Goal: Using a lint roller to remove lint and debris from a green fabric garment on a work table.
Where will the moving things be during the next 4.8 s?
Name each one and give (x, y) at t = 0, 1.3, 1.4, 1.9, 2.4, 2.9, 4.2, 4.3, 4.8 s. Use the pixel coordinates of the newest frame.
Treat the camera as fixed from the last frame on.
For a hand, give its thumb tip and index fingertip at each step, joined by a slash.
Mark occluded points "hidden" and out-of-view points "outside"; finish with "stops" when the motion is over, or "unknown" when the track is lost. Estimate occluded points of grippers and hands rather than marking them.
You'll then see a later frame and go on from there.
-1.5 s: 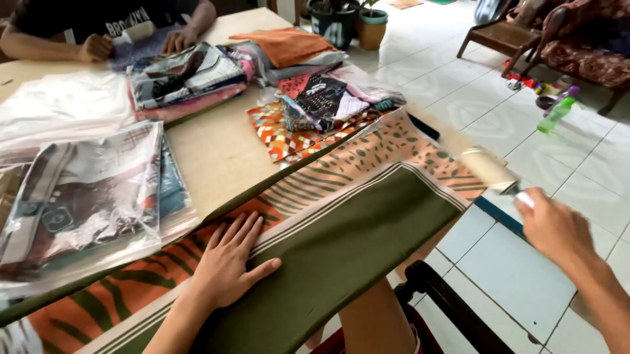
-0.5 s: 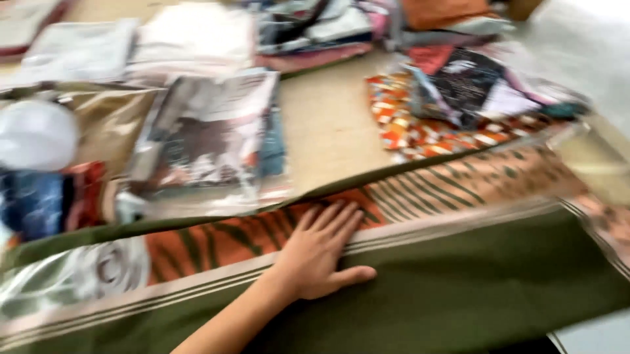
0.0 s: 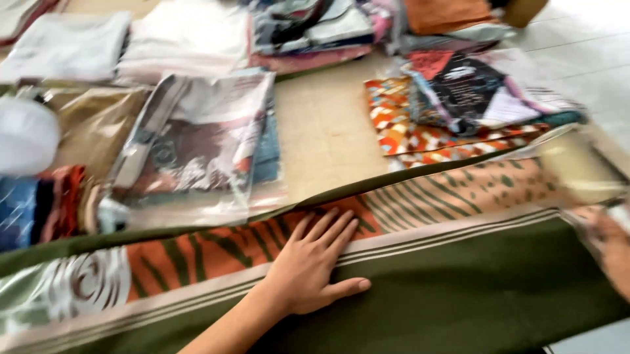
lint roller with white handle: (583, 172) outside (574, 277) (536, 276) (515, 267) (506, 228) (467, 209) (491, 202) (549, 224)
left hand: (368, 284)/(357, 221) (346, 270)/(345, 217) (346, 270)/(345, 216) (344, 271)/(345, 217) (349, 269)/(350, 216) (350, 272)/(347, 218) (354, 270)/(348, 216) stops
right hand: (591, 225)/(608, 216) outside outside outside/(591, 340) (568, 328)/(586, 320) (550, 281)/(571, 283) (511, 253)/(524, 265) (525, 245)/(536, 259) (578, 278)/(587, 295)

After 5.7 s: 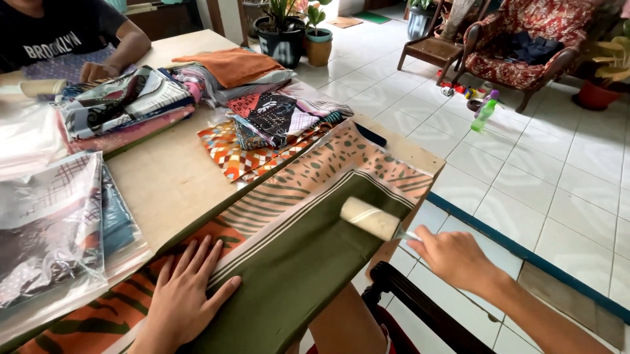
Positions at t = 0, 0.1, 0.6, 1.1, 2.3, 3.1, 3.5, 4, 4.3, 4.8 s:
lint roller with white handle: (373, 220) (403, 189) (393, 208) (344, 269) (424, 178) (406, 155) (321, 189) (340, 148) (342, 152) (334, 228)
left hand: (236, 278)/(219, 239) (237, 278)/(220, 239) (239, 278)/(221, 238) (236, 273)/(219, 237) (200, 262)/(191, 293) (197, 263)/(186, 291) (196, 264)/(184, 290) (196, 264)/(183, 291) (195, 265)/(182, 289) (194, 266)/(180, 295)
right hand: (413, 240)/(423, 239) (433, 216)/(444, 221) (428, 235)/(439, 236) (391, 285)/(397, 289) (436, 201)/(450, 217) (414, 175)/(430, 186) (352, 208)/(364, 210) (362, 177)/(371, 172) (361, 177)/(373, 174) (374, 242)/(386, 244)

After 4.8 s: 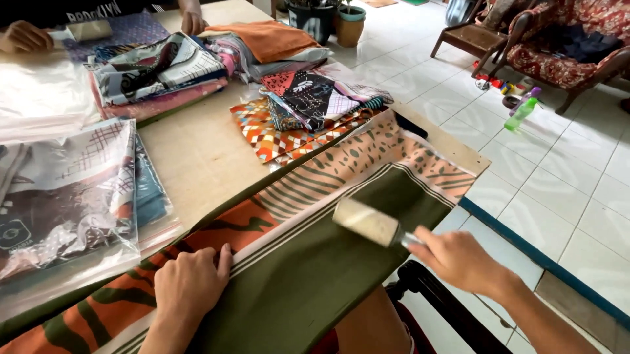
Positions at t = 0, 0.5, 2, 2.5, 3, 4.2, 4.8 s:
lint roller with white handle: (369, 223) (478, 165) hidden hidden (270, 293) outside outside
left hand: (226, 248)/(209, 274) (221, 243)/(209, 263) (216, 247)/(201, 260) (184, 269)/(161, 287) (161, 278)/(147, 301) outside outside
right hand: (412, 243)/(424, 247) (504, 196)/(523, 208) unknown

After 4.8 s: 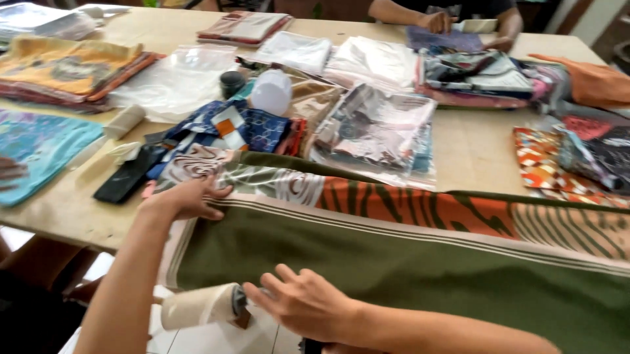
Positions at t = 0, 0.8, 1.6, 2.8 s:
lint roller with white handle: (205, 306) outside outside (424, 203)
left hand: (218, 218)/(232, 191) (309, 184)/(307, 166) (321, 192)/(312, 187) (374, 220)/(356, 230)
right hand: (269, 295)/(248, 286) outside outside (473, 206)/(456, 193)

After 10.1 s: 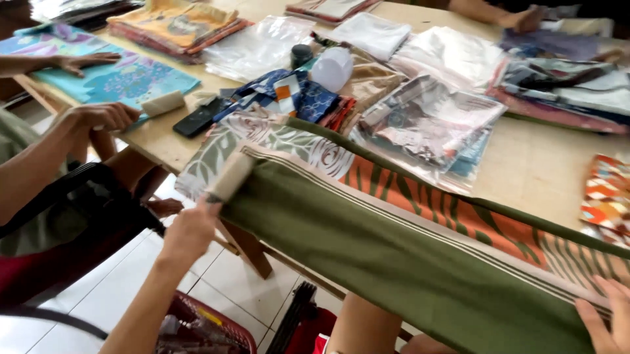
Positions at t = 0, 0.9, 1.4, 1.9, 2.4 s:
lint roller with white handle: (230, 178) (502, 200) outside outside outside
green scarf with orange patterned border: (404, 241) (404, 241) (404, 241) (404, 241) (403, 264)
right hand: (582, 299)/(596, 278) (522, 351)/(510, 324) outside (627, 277)/outside outside

